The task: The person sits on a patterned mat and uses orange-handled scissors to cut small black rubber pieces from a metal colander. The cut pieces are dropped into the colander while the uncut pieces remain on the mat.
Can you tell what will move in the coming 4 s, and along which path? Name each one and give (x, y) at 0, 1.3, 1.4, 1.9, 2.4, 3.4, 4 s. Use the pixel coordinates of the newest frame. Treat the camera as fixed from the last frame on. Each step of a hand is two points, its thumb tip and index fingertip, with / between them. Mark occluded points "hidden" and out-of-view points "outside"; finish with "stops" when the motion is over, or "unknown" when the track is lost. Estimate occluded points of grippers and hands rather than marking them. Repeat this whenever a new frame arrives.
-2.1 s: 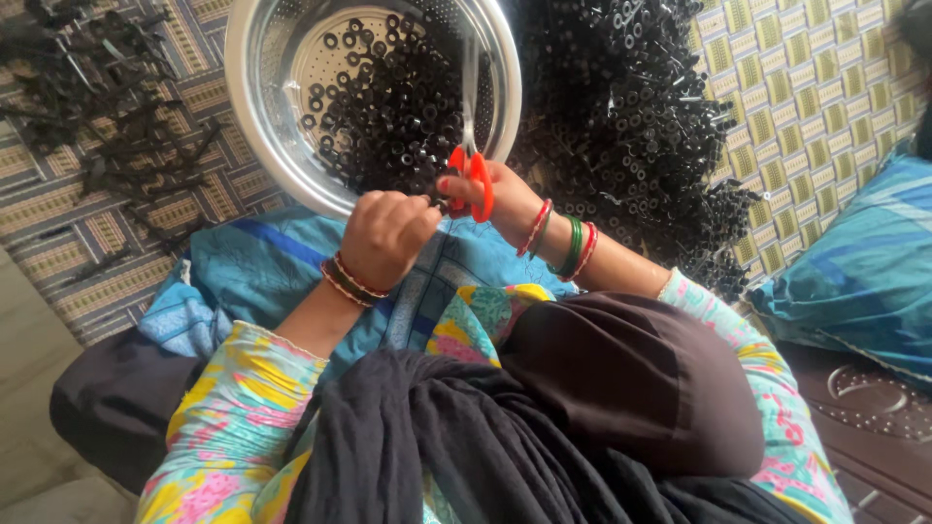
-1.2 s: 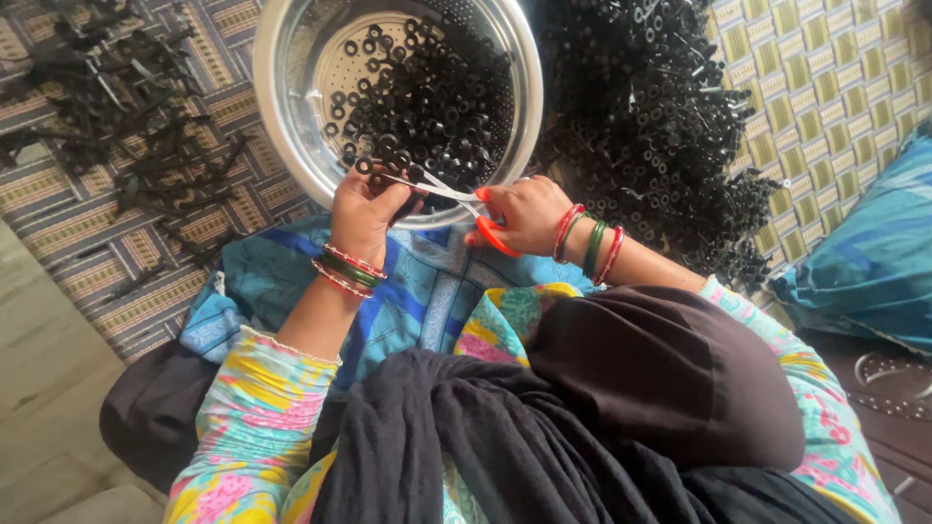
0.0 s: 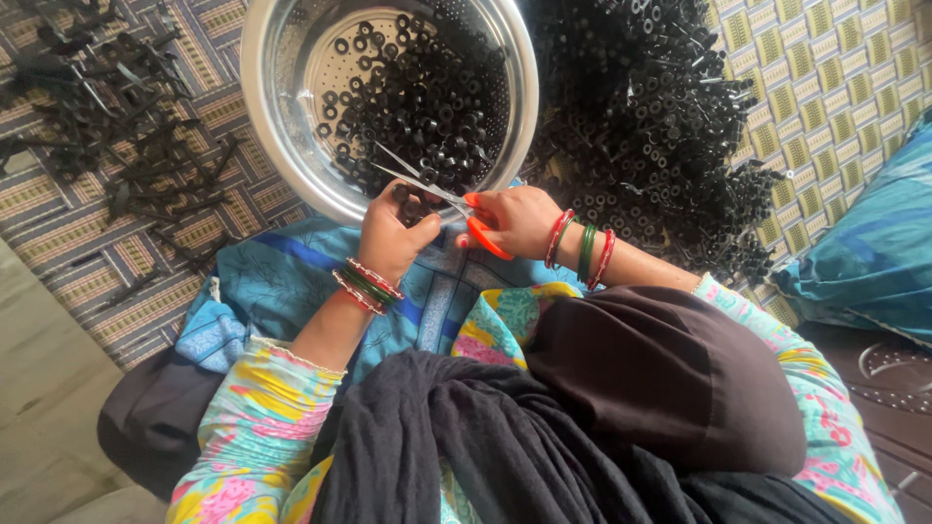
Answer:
orange-handled scissors: (453, 201) (456, 205) (456, 204) (457, 198) (518, 156) (650, 145) (515, 157)
black rubber ring strip: (417, 202) (421, 194) (427, 198) (436, 211) hidden hidden hidden
black rubber ring strip: hidden hidden hidden hidden hidden (418, 126) (476, 210)
left hand: (439, 213)/(436, 197) (423, 190)/(413, 180) (430, 193)/(420, 186) (440, 201)/(431, 195) (277, 107)/(323, 102) (435, 119)/(423, 105) (475, 227)/(471, 214)
right hand: (462, 240)/(471, 206) (463, 246)/(486, 236) (464, 245)/(484, 235) (463, 236)/(484, 234) (513, 191)/(513, 208) (594, 207)/(586, 194) (501, 208)/(495, 213)

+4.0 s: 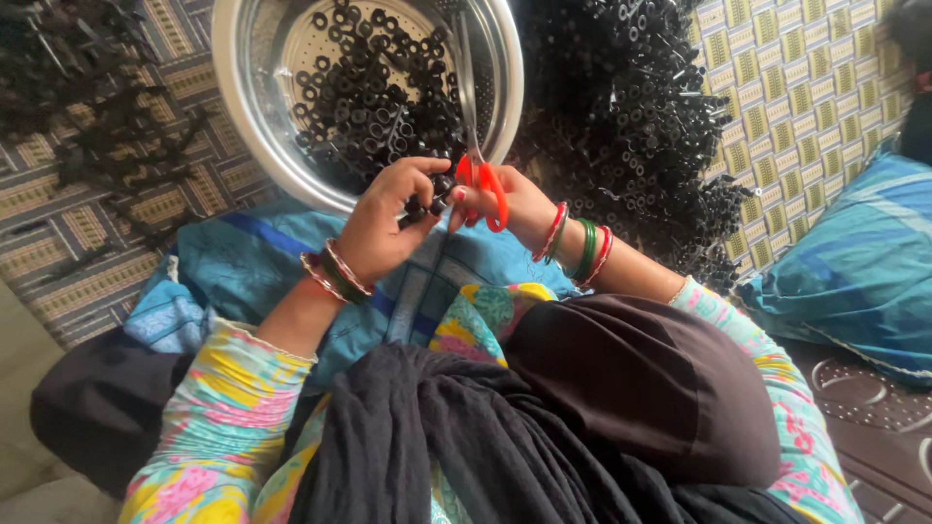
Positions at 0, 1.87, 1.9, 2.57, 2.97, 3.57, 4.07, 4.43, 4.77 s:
orange-handled scissors: (473, 146) (512, 152) (512, 152) (494, 162) (433, 206) (427, 213) (426, 208) (427, 202) (432, 194)
black rubber ring strip: (430, 196) (459, 208) (458, 207) (439, 205) (358, 185) (367, 192) (374, 205) (363, 202) (361, 168)
left hand: (427, 215)/(422, 200) outside outside (455, 219)/(448, 199) (378, 192)/(370, 174) (392, 200)/(381, 181) (405, 214)/(394, 189) (390, 211)/(393, 200) (364, 176)/(366, 168)
right hand: (457, 196)/(451, 202) (477, 213)/(476, 210) (477, 214)/(475, 210) (459, 221)/(467, 218) (442, 251)/(469, 237) (438, 247)/(455, 230) (439, 244)/(457, 228) (432, 239)/(461, 232) (435, 237)/(456, 231)

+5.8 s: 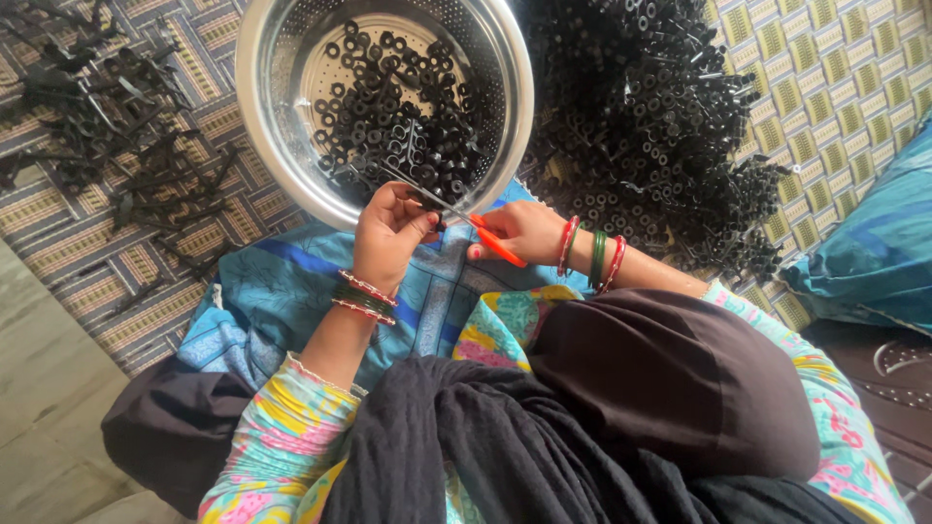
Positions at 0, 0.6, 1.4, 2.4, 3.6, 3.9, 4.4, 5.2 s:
orange-handled scissors: (459, 214) (489, 191) (524, 191) (467, 207) (472, 203) (470, 212) (471, 207) (484, 178)
black rubber ring strip: hidden hidden (438, 172) (409, 188) (412, 178) (425, 192) (443, 205) hidden
left hand: (435, 214)/(426, 191) (300, 147)/(321, 115) (448, 165)/(443, 149) (436, 195)/(421, 176) (420, 183)/(412, 170) (437, 196)/(424, 184) (450, 207)/(441, 185) (359, 153)/(365, 138)
right hand: (471, 253)/(493, 246) (495, 230)/(513, 248) (528, 236)/(538, 246) (476, 247)/(491, 218) (483, 247)/(505, 230) (483, 255)/(510, 239) (481, 250)/(503, 242) (489, 225)/(505, 239)

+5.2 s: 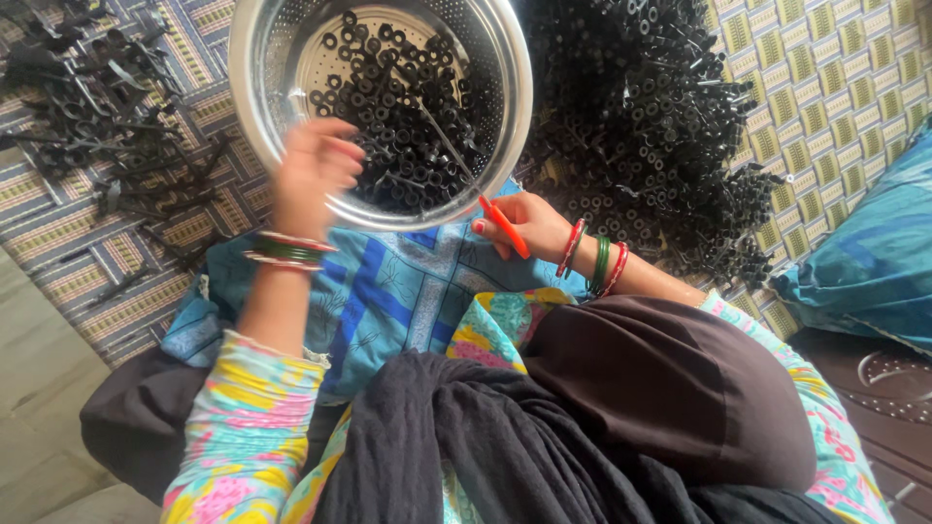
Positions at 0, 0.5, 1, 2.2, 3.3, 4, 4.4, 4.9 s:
orange-handled scissors: (470, 179) (468, 177) (461, 204) (459, 210) (463, 219) (458, 206) (458, 206) (468, 195)
black rubber ring strip: hidden hidden (395, 182) (418, 208) (408, 197) (431, 199) (432, 202) hidden
left hand: (343, 150)/(349, 135) (399, 166)/(394, 155) (404, 186)/(398, 173) (441, 227)/(441, 219) (410, 191)/(400, 181) (433, 206)/(426, 192) (433, 205)/(424, 185) (388, 195)/(388, 164)
right hand: (474, 227)/(491, 242) (470, 224)/(486, 240) (466, 247)/(495, 229) (465, 254)/(479, 223) (477, 266)/(505, 244) (467, 253)/(490, 242) (466, 252)/(491, 241) (473, 238)/(486, 246)

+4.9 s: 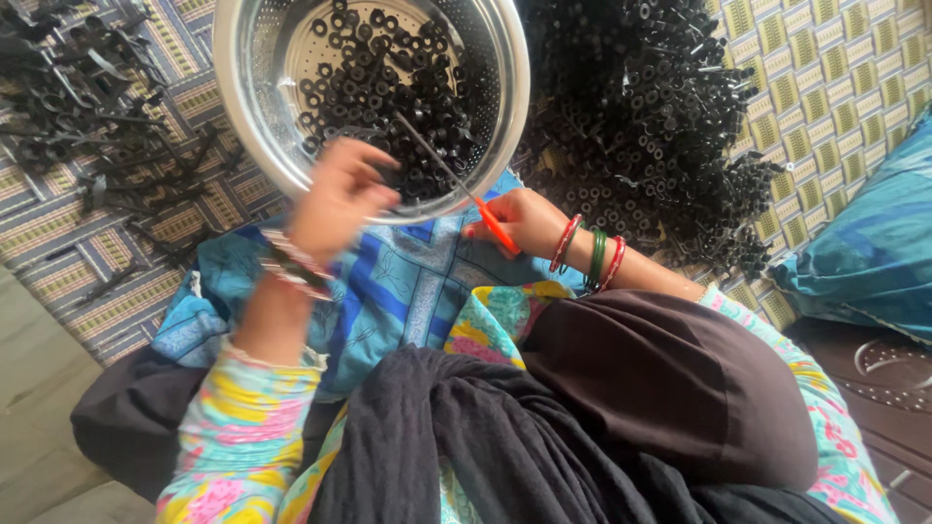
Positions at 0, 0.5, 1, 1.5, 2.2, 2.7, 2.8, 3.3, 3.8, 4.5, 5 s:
orange-handled scissors: (463, 188) (473, 176) (476, 173) (454, 192) (454, 196) (455, 192) (456, 183) (451, 201) (452, 194) (467, 176) (481, 168)
black rubber ring strip: hidden hidden (388, 163) (389, 173) (408, 191) (402, 189) (392, 180) (411, 180) (428, 190) hidden hidden
left hand: (381, 188)/(380, 156) (362, 137)/(360, 128) (393, 156)/(381, 142) (413, 182)/(400, 160) (430, 198)/(420, 172) (422, 202)/(422, 180) (411, 190)/(411, 173) (417, 180)/(402, 176) (432, 190)/(424, 172) (321, 136)/(314, 122) (376, 134)/(372, 134)
right hand: (469, 232)/(482, 240) (476, 217)/(494, 237) (473, 218)/(493, 218) (462, 233)/(486, 208) (461, 243)/(477, 213) (466, 229)/(493, 227) (465, 227)/(492, 228) (464, 248)/(481, 227) (462, 240)/(485, 231) (471, 221)/(497, 239) (485, 213)/(504, 232)

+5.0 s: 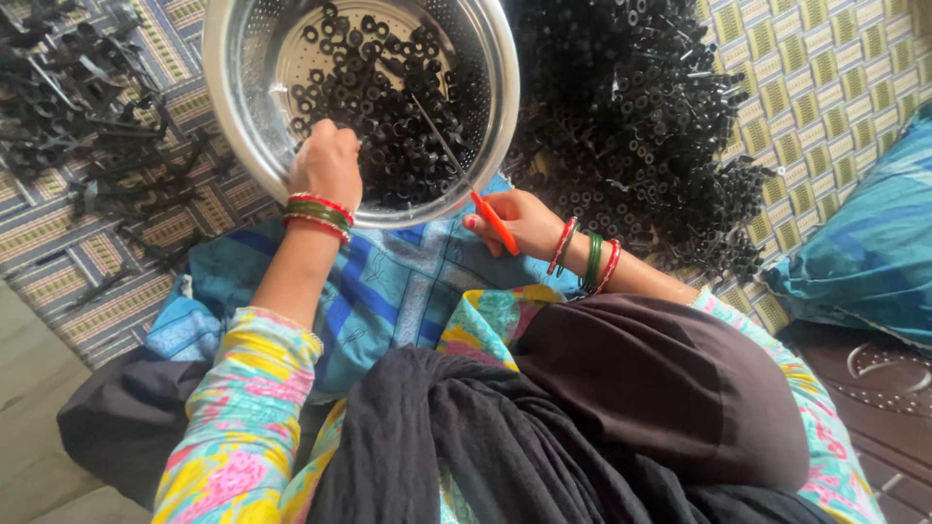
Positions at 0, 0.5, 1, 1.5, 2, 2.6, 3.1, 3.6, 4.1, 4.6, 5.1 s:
orange-handled scissors: (462, 175) (469, 177) (451, 157) (462, 156) (440, 209) (434, 208) (436, 201) (439, 191) (431, 211) (432, 203) (433, 198)
black rubber ring strip: hidden hidden hidden (434, 223) (344, 182) (366, 187) (386, 198) (381, 185) (388, 195) (408, 203) (415, 221)
left hand: (357, 142)/(354, 142) (344, 148)/(358, 114) (333, 168)/(348, 142) (436, 239)/(432, 220) (370, 186)/(368, 180) (396, 199)/(387, 178) (414, 217)/(405, 189) (387, 201)/(385, 180) (392, 188)/(381, 183) (406, 201)/(394, 192) (417, 209)/(408, 202)
right hand: (466, 220)/(485, 238) (468, 224)/(478, 236) (452, 221)/(447, 189) (437, 217)/(445, 205) (446, 248)/(468, 219) (443, 247)/(465, 225) (445, 245)/(458, 213) (446, 234)/(467, 238) (442, 257)/(457, 231) (441, 249)/(460, 238) (443, 240)/(464, 246)

